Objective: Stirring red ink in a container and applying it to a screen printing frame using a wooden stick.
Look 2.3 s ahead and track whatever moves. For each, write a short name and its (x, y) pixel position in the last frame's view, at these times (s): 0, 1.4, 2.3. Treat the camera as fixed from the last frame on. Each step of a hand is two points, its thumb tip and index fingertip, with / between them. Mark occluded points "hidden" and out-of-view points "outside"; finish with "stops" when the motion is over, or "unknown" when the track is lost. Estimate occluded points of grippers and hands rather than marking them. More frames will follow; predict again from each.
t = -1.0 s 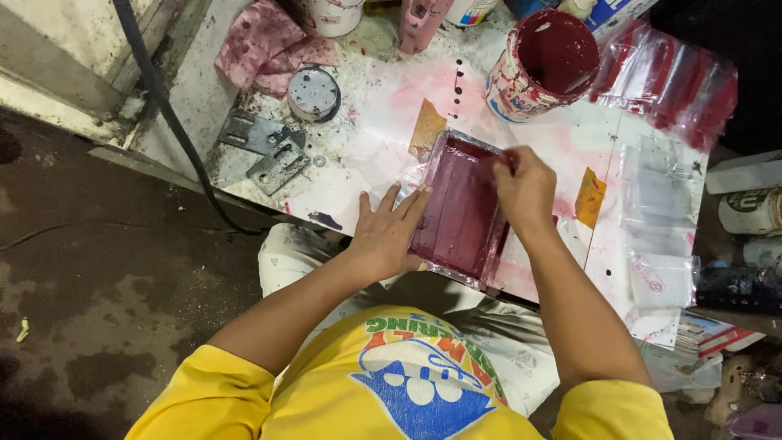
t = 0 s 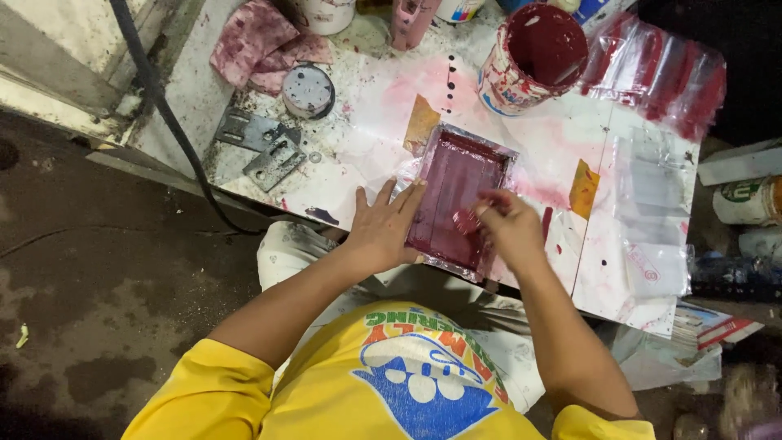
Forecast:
small ink-stained squeegee: (467, 220) (450, 256) (456, 262)
left hand: (419, 257)/(422, 186) (420, 257)/(421, 187) (386, 189)/(361, 138)
right hand: (479, 212)/(481, 198) (449, 263)/(454, 271) (609, 262)/(597, 261)

